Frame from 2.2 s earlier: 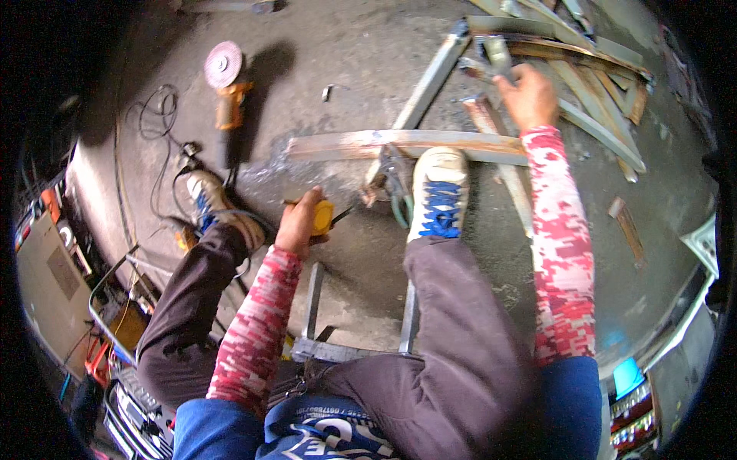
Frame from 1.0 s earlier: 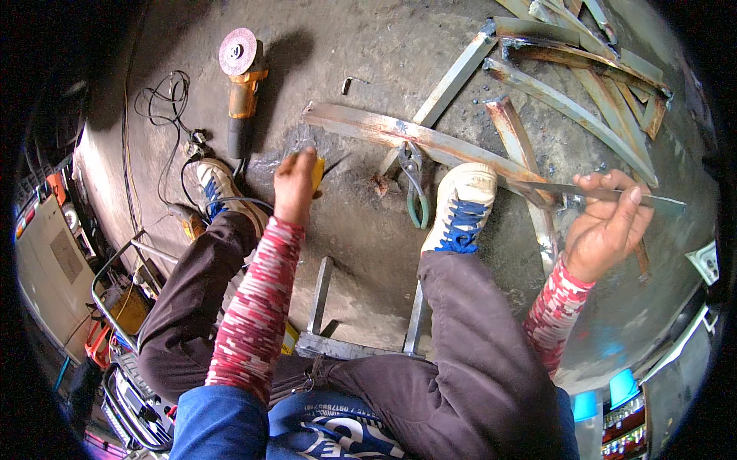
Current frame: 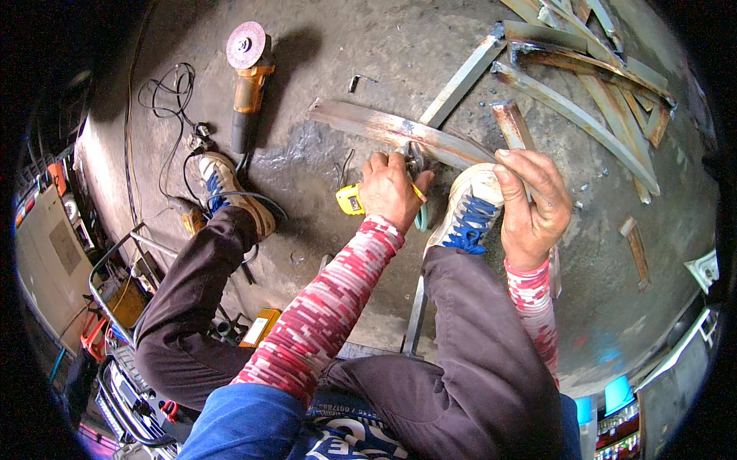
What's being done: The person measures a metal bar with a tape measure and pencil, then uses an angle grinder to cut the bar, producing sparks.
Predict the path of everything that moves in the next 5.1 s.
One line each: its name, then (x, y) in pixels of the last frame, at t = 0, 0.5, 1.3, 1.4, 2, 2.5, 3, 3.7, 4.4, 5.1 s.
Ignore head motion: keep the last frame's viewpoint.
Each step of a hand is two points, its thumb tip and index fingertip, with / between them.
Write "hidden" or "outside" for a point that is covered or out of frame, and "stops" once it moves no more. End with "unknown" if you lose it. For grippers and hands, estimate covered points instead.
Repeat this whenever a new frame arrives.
steel try square: (507, 164) (481, 188) (362, 145) (347, 143) (309, 149) (299, 202) (289, 196) (296, 212) (317, 164) (298, 158)
yellow pencil: (417, 192) (384, 189) (325, 184) (313, 186) (292, 203) (289, 243) (289, 234) (305, 216) (321, 198) (303, 204)
long rusty metal bar with welded seam: (426, 138) (426, 138) (430, 141) (425, 139) (407, 140) (398, 138) (400, 135) (411, 151) (414, 88) (405, 96)
green-handled pliers: (416, 178) (413, 197) (407, 234) stops
left hand: (424, 177)/(398, 165) (431, 197)/(429, 196) (357, 167)/(365, 175) (345, 166)/(354, 171) (311, 174)/(322, 178) (297, 222)/(305, 224) (302, 215)/(308, 218) (306, 235)/(306, 244) (328, 190)/(329, 196) (309, 189)/(308, 200)
right hand: (496, 167)/(504, 151) (471, 188)/(466, 166) (460, 162)/(483, 155) (450, 164)/(474, 152) (450, 160)/(460, 135) (437, 171)/(445, 147) (453, 170)/(464, 148) (444, 167)/(450, 138) (454, 123)/(462, 78) (434, 139)/(442, 114)

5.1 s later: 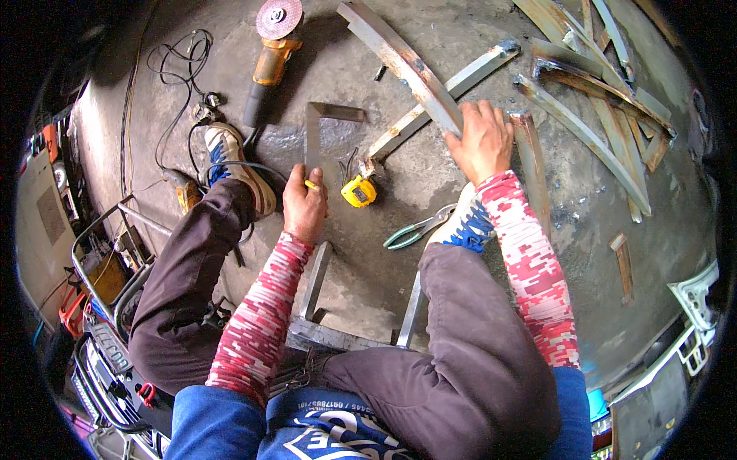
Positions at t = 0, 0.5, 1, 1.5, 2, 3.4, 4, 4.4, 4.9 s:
steel try square: (312, 138) (371, 184) (316, 174) (319, 167) (405, 208) (365, 102) (357, 107) (360, 113) (357, 106)
yellow pencil: (311, 185) (355, 216) (315, 221) (311, 211) (322, 208) (294, 160) (295, 154) (298, 164) (293, 146)
long rusty metal bar with welded seam: (426, 92) (435, 98) (431, 94) (400, 115) (390, 108) stops
left hand: (320, 170)/(317, 182) (355, 212)/(349, 209) (324, 202)/(323, 208) (332, 195)/(321, 198) (343, 186)/(343, 189) (324, 151)/(328, 145) (322, 144)/(323, 143) (325, 151)/(328, 153) (324, 135)/(326, 144)
right hand: (449, 137)/(461, 115) (413, 158)/(401, 136) (468, 145)/(482, 125) (426, 158)/(447, 133) (447, 192)/(445, 198) (417, 75)/(419, 69) (405, 89)/(408, 83) (400, 91)/(409, 89) (395, 86)/(405, 85)

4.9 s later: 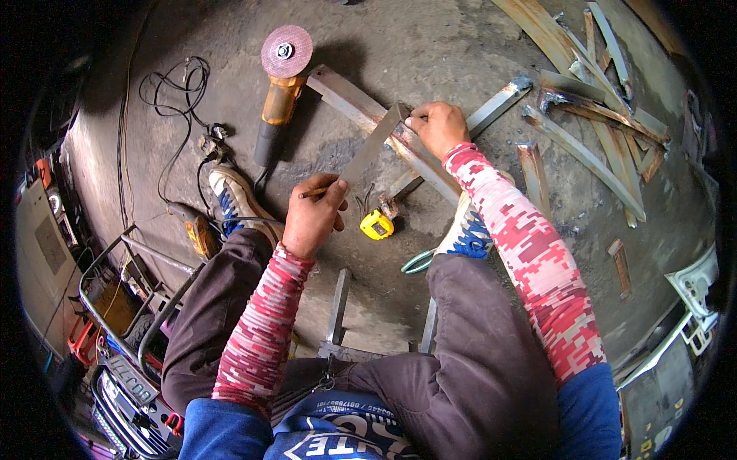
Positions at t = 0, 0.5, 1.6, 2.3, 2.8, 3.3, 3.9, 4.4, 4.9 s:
steel try square: (372, 145) (364, 156) (359, 158) (367, 148) (444, 82) (458, 146) (376, 146) (376, 139) (375, 139)
yellow pencil: (314, 192) (288, 195) (369, 87) (338, 148) (364, 135) (306, 177) (348, 188) (359, 171) (358, 164)
left hand: (346, 181)/(346, 187) (310, 161)/(309, 172) (382, 106)/(371, 106) (364, 162)/(351, 170) (362, 94)/(390, 148) (328, 157)/(327, 144) (361, 168)/(352, 167) (360, 155)/(345, 158) (361, 154)/(345, 152)
right hand: (407, 120)/(415, 118) (392, 122)/(415, 120) (392, 119)/(416, 116) (393, 121)/(415, 117) (419, 136)/(424, 123) (443, 155)/(448, 155) (408, 134)/(420, 134) (404, 135)/(419, 130) (397, 139)/(416, 126)

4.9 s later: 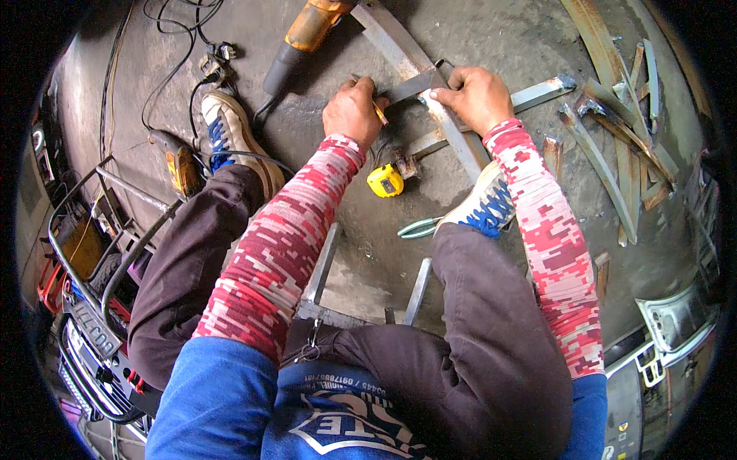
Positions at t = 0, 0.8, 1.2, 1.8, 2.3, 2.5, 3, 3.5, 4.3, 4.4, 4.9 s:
steel try square: (405, 90) (404, 85) (411, 84) (421, 85) (418, 85) (417, 86) (416, 85) (411, 87) (417, 91) (416, 87) (419, 132)
yellow pencil: (379, 112) (368, 116) (373, 113) (375, 99) (375, 93) (375, 94) (372, 94) (364, 100) (381, 71) (370, 82) (322, 108)
left hand: (385, 102)/(367, 96) (387, 95)/(386, 93) (389, 98)/(388, 93) (392, 86)/(395, 83) (383, 85)/(389, 81) (381, 86)/(388, 81) (379, 85)/(385, 81) (366, 93)/(371, 90) (402, 68)/(408, 67) (390, 72)/(393, 73) (355, 75)/(367, 71)
right hand: (432, 95)/(452, 88) (436, 93)/(460, 95) (434, 95)/(456, 94) (431, 96)/(448, 92) (431, 94)/(452, 93) (431, 93)/(454, 92) (432, 93)/(454, 92) (435, 95)/(452, 91) (432, 95)/(449, 88) (432, 96)/(448, 88) (448, 138)/(463, 132)

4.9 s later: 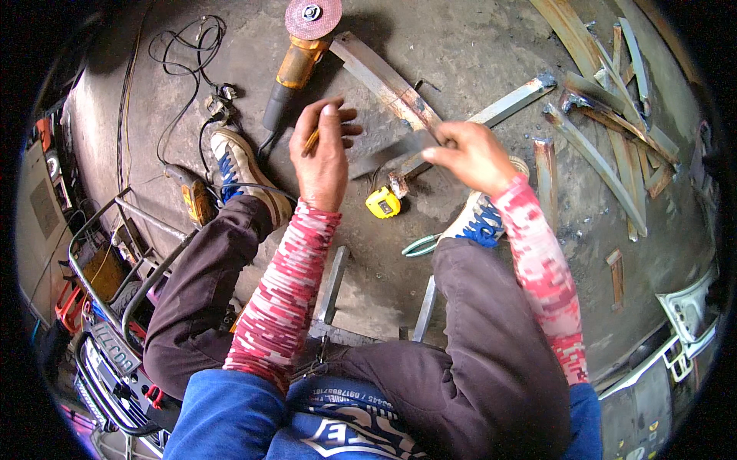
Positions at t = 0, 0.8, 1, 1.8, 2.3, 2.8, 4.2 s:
yellow tape measure: (382, 202) (379, 200) (373, 212) (522, 193) (519, 170) (435, 68) (353, 61)
steel try square: (391, 153) (500, 17) stops
yellow pencil: (312, 140) (351, 172) (340, 195) (479, 59) (482, 72) stops
left hand: (334, 108)/(347, 102) (384, 215)/(368, 187) (385, 223)/(371, 193) (511, 150)/(517, 91) (531, 201)/(543, 162) (462, 88)/(474, 82) (364, 64)/(382, 58)
right hand: (431, 154)/(447, 147) (558, 130)/(551, 123) (564, 169)/(548, 161) (543, 184)/(533, 179) (584, 198)/(566, 191) (537, 223)/(527, 226) (514, 237)/(513, 236)

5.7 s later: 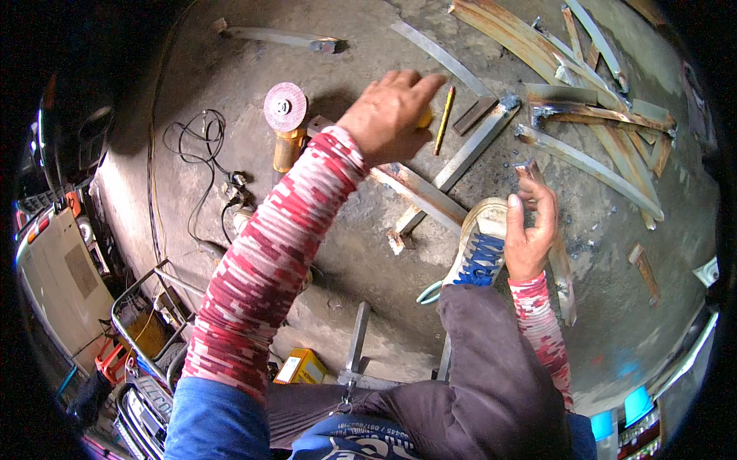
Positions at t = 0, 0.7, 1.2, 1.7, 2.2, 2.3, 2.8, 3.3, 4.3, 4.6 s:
yellow tape measure: (424, 117) (492, 190) hidden hidden hidden hidden hidden hidden hidden hidden
orange angle grinder: (287, 147) (290, 149) (279, 221) outside (264, 429) (259, 408) (220, 375) (256, 358) (282, 341) (280, 341)
left hand: (424, 128)/(440, 80) (308, 177)/(279, 165) (307, 242)/(295, 228) (283, 455)/(259, 423) (310, 444)/(256, 369) (321, 423)/(264, 338) (311, 407)/(251, 317) (319, 406)/(278, 319) (344, 378)/(293, 321) (333, 365)/(292, 311)
right hand: (518, 201)/(525, 189) (521, 263)/(518, 256) (610, 361)/(616, 335) outside/(244, 417) (283, 308)/(278, 293) (279, 309)/(280, 290) (281, 289)/(266, 242) (322, 237)/(303, 207) (334, 257)/(322, 224) (306, 271)/(315, 237)

